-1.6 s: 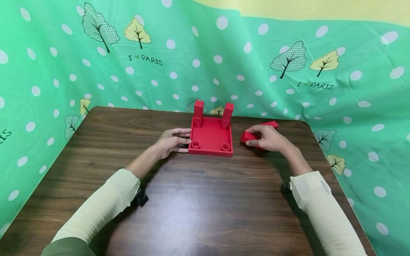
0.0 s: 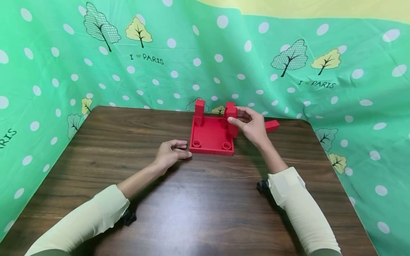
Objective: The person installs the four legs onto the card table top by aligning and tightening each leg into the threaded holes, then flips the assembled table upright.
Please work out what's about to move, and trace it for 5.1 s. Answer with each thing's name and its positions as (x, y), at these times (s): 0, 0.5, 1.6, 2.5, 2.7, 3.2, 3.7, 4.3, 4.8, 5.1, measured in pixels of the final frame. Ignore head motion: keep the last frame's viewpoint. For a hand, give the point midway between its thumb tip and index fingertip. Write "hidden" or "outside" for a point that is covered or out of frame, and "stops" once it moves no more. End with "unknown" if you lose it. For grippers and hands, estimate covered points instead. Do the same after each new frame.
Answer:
red screw-in table leg: (233, 122) (220, 123) (197, 132) stops
right hand: (238, 113) (227, 113) (205, 125) (204, 126) (203, 126) stops

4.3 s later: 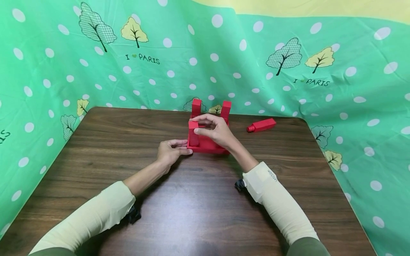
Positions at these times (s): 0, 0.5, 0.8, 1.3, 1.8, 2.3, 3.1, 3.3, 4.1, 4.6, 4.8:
right hand: (199, 125) (198, 125) (197, 126) (199, 128) (197, 128) (197, 128) (198, 129) (198, 129) (224, 122) (253, 115) (263, 114)

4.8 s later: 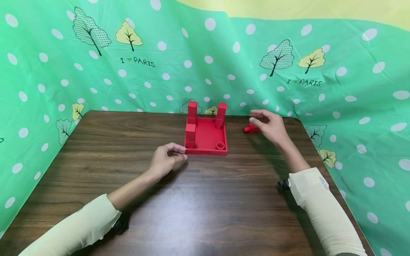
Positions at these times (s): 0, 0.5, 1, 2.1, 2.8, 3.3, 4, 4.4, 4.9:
red screw-in table leg: (252, 127) (252, 127) (252, 127) (258, 126) (256, 125) (258, 120) (259, 118) (247, 123) (240, 129)
left hand: (192, 154) (205, 162) (214, 165) unknown
right hand: (257, 115) (266, 116) (271, 121) (274, 123) (275, 125) (276, 117) (276, 111) (266, 113) (256, 117)

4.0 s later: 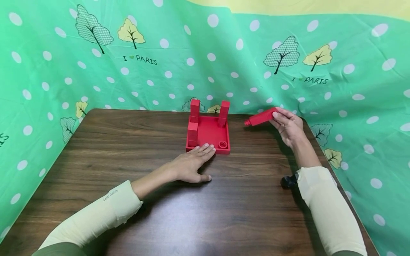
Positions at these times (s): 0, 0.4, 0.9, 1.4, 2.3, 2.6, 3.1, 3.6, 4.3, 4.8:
red screw-in table leg: (262, 117) (251, 122) (242, 126) (235, 131) (232, 132) (229, 133) (226, 133) stops
right hand: (280, 110) (270, 112) (260, 116) (252, 119) (246, 121) (242, 122) (236, 124) stops

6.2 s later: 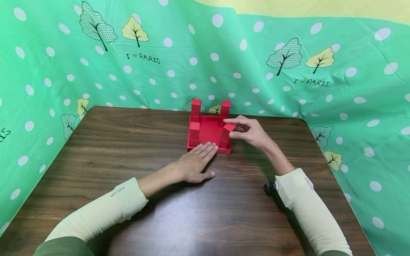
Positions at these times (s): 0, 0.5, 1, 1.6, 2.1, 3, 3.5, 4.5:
right hand: (233, 127) (235, 127) (234, 129) (234, 130) (234, 129) (245, 131) (240, 142) (239, 144)

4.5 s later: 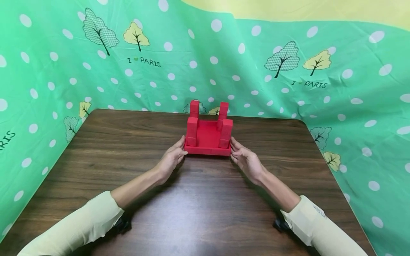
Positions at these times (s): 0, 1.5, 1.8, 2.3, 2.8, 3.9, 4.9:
red toy table top with two legs attached: (208, 137) (208, 133) (209, 136) (209, 136) (209, 137) (210, 133) (212, 125)
red screw-in table leg: (192, 131) (192, 109) (193, 108) (194, 108) (194, 108) (194, 105) hidden
red screw-in table leg: (226, 133) (226, 111) (226, 110) (226, 111) (226, 111) (226, 107) hidden
left hand: (191, 144) (189, 130) (191, 129) (192, 128) (192, 137) (199, 132) (205, 117)
right hand: (239, 145) (241, 136) (242, 134) (241, 133) (240, 139) (235, 136) (234, 118)

